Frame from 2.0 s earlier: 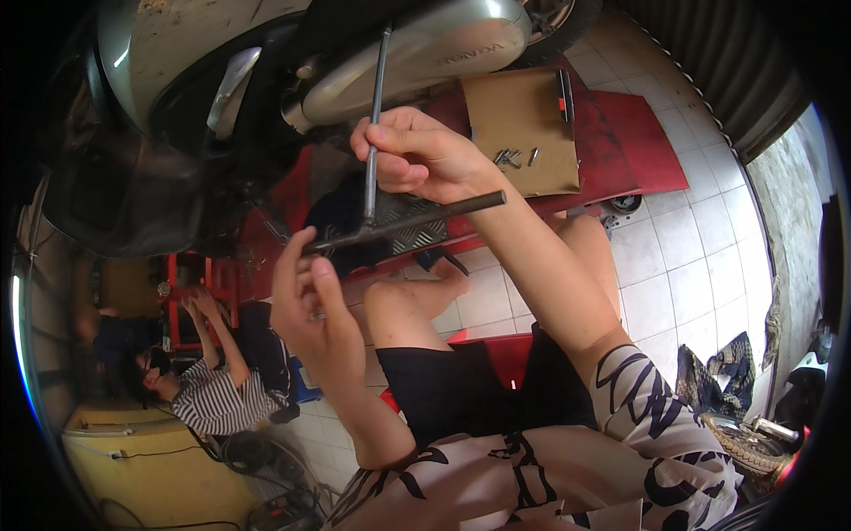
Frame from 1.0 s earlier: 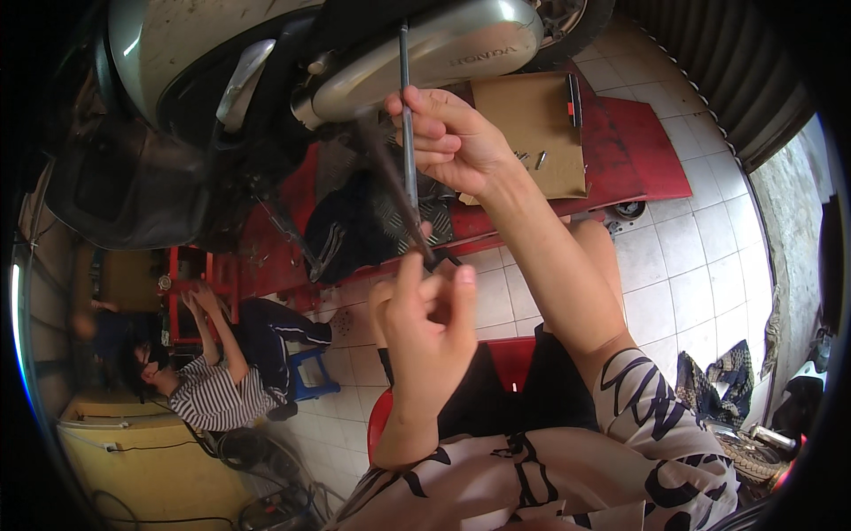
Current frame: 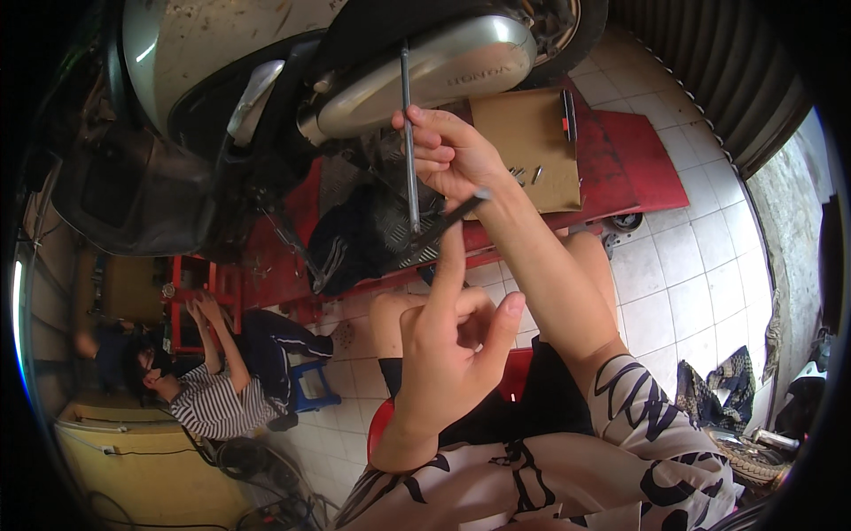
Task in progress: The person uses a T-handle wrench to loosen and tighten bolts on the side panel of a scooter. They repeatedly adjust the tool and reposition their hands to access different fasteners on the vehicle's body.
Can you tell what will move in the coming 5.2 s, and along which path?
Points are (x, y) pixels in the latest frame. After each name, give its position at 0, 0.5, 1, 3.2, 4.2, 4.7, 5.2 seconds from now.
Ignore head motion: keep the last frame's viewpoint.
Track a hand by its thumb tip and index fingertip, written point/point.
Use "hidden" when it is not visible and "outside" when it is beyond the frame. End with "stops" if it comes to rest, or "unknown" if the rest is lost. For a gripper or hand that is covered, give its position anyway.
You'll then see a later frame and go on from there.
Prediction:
metal T-handle socket wrench: (408, 146) (412, 149) (419, 150) (416, 159) (407, 154) (577, 123) (609, 131)
left hand: (507, 293)/(451, 221) (481, 289)/(392, 224) (435, 286)/(365, 240) (460, 258)/(474, 264) (490, 285)/(395, 216) (391, 101)/(384, 94) (393, 48)/(390, 46)
right hand: (417, 104)/(398, 121) (422, 104)/(402, 117) (428, 102)/(406, 113) (423, 112)/(402, 134) (419, 99)/(398, 117) (563, 94)/(585, 133) (588, 91)/(593, 112)

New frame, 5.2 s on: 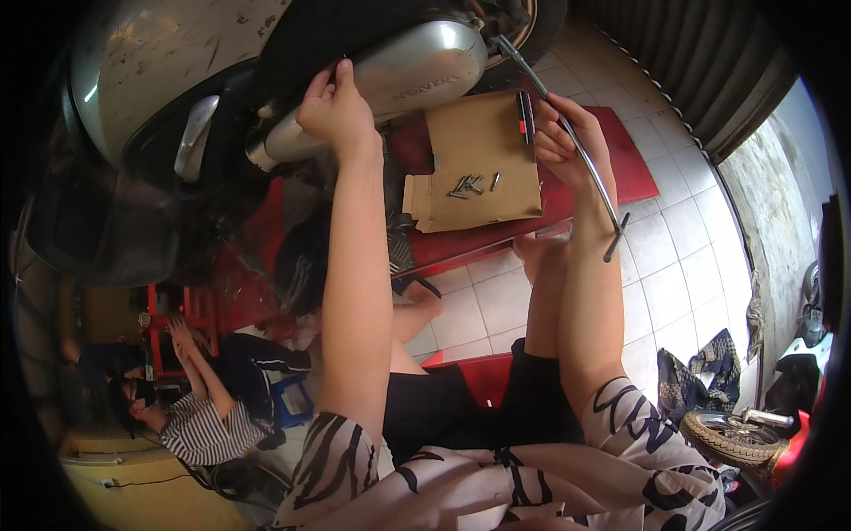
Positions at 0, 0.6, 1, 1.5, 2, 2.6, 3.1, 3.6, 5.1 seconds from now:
metal T-handle socket wrench: (574, 137) (547, 125) (547, 128) (543, 131) (532, 130) (546, 121) (549, 131) (545, 130) (529, 121)
small steel bolt: (346, 56) (457, 200) (452, 205) (450, 204) stops
left hand: (345, 63)/(341, 60) (460, 208)/(457, 200) (456, 212)/(453, 204) (537, 173)/(536, 144) (566, 255)/(570, 217) (551, 235)/(558, 240) (618, 208)/(599, 222) (505, 181)/(511, 158) (631, 269)/(596, 166)
right hand: (552, 96)/(557, 119) (521, 76)/(526, 101) (520, 78)/(526, 102) (509, 74)/(513, 98) (503, 74)/(507, 97) (512, 59)/(519, 77) (547, 83)/(538, 111) (558, 116)/(548, 136) (531, 80)/(522, 92)

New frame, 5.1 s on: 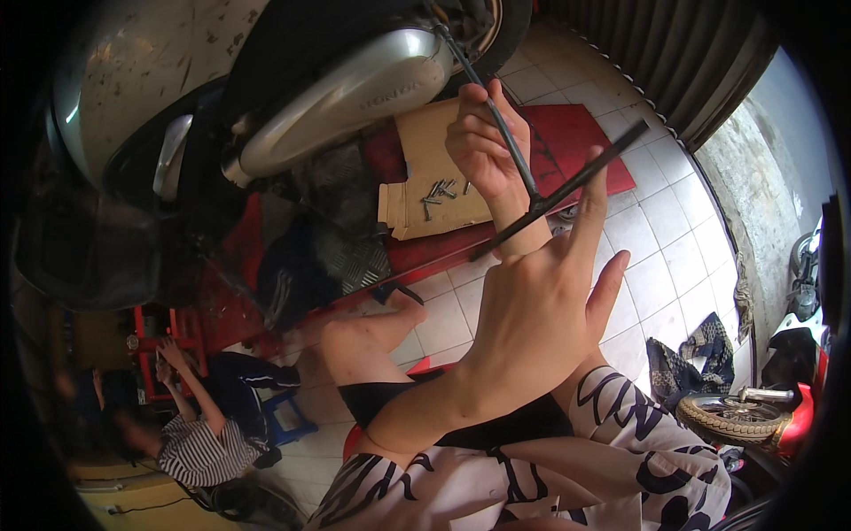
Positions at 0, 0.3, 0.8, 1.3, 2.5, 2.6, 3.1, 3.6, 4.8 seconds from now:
metal T-handle socket wrench: (500, 122) (512, 126) (496, 133) (486, 133) (448, 141) (474, 133) (489, 132) (486, 134) (530, 119)
left hand: (616, 260)/(573, 163) (568, 285)/(525, 210) (591, 279)/(557, 212) (465, 240)/(459, 200) (577, 289)/(513, 209) (540, 287)/(451, 226) (562, 285)/(511, 222) (599, 293)/(564, 226) (546, 232)/(544, 221)
right hand: (498, 81)/(490, 94) (500, 78)/(492, 89) (483, 82)/(479, 90) (488, 101)/(479, 134) (454, 116)/(445, 133) (473, 105)/(466, 122) (485, 97)/(484, 111) (477, 95)/(476, 109) (524, 96)/(535, 122)

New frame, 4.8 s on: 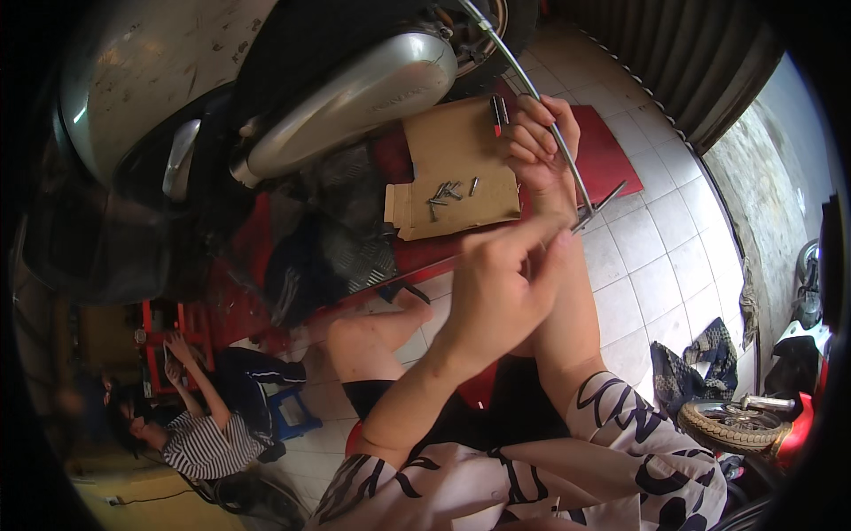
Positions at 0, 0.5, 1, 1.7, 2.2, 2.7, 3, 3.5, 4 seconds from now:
metal T-handle socket wrench: (548, 119) (557, 125) (565, 130) (572, 131) (570, 138) (493, 221) (398, 363) (335, 361) (356, 356)
small steel bolt: hidden hidden (422, 36) (439, 52) (422, 193) hidden hidden hidden hidden
left hand: (563, 236)/(560, 225) (425, 38)/(413, 35) (421, 43)/(406, 37) (450, 50)/(431, 48) (427, 184)/(423, 180) (533, 370)/(533, 354) (434, 357)/(438, 346) (371, 341)/(367, 337) (388, 333)/(384, 328)

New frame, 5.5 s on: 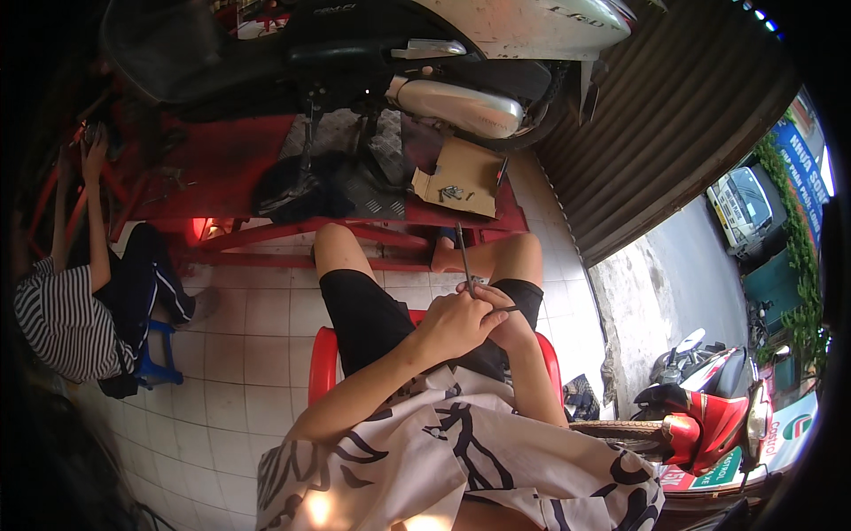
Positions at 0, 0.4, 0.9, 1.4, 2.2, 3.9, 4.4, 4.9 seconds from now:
metal T-handle socket wrench: (468, 272) (520, 221) (496, 236) (489, 236) (459, 221) (459, 228) (442, 238) (445, 219)
small steel bolt: (440, 195) (440, 195) (438, 195) (414, 182) (411, 159) (408, 162) (399, 183) (417, 162)
left hand: (504, 315)/(482, 318) (454, 285)/(456, 264) (436, 203)/(436, 201) (417, 182)/(417, 182) (413, 162)/(416, 164) (408, 165)/(412, 167) (398, 185)/(406, 191) (420, 173)/(425, 172)
right hand: (479, 291)/(463, 286) (517, 243)/(505, 230) (529, 247)/(495, 244) (517, 243)/(483, 243) (513, 236)/(477, 234) (520, 239)/(479, 240) (490, 248)/(455, 250) (485, 242)/(456, 241)

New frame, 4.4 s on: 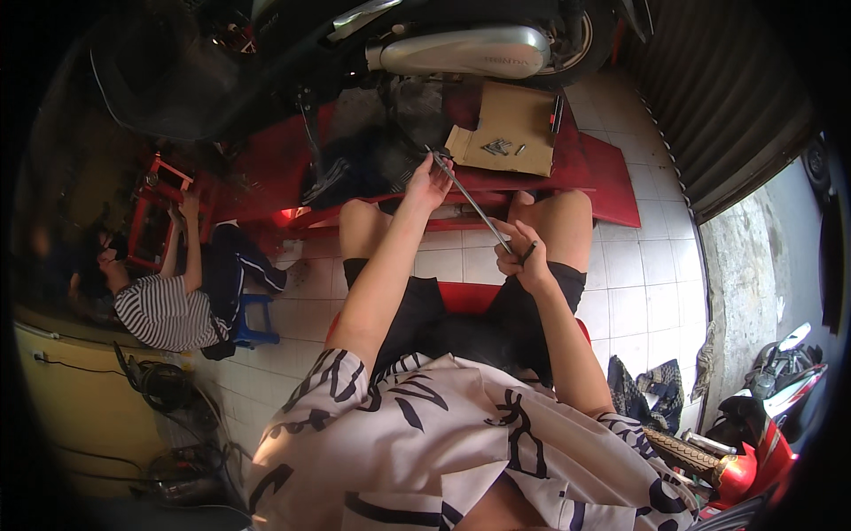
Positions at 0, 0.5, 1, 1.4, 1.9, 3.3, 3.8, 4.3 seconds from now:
metal T-handle socket wrench: (476, 207) (472, 186) (426, 142) (416, 129) (414, 127) (399, 124) (386, 131) (364, 126)
small steel bolt: (429, 150) (429, 122) (385, 82) (382, 70) hidden hidden hidden hidden
left hand: (430, 152)/(439, 157) (449, 135)/(456, 133) (401, 85)/(412, 83) (389, 72)/(400, 69) (392, 69)/(404, 69) (389, 83)/(407, 87) (376, 98)/(380, 99) (400, 204)/(385, 177)
right hand: (519, 220)/(487, 222) (501, 216)/(487, 211) (415, 219)/(455, 169) (402, 209)/(449, 157) (395, 206)/(444, 155) (392, 152)/(402, 165) (380, 156)/(390, 167) (357, 139)/(358, 150)

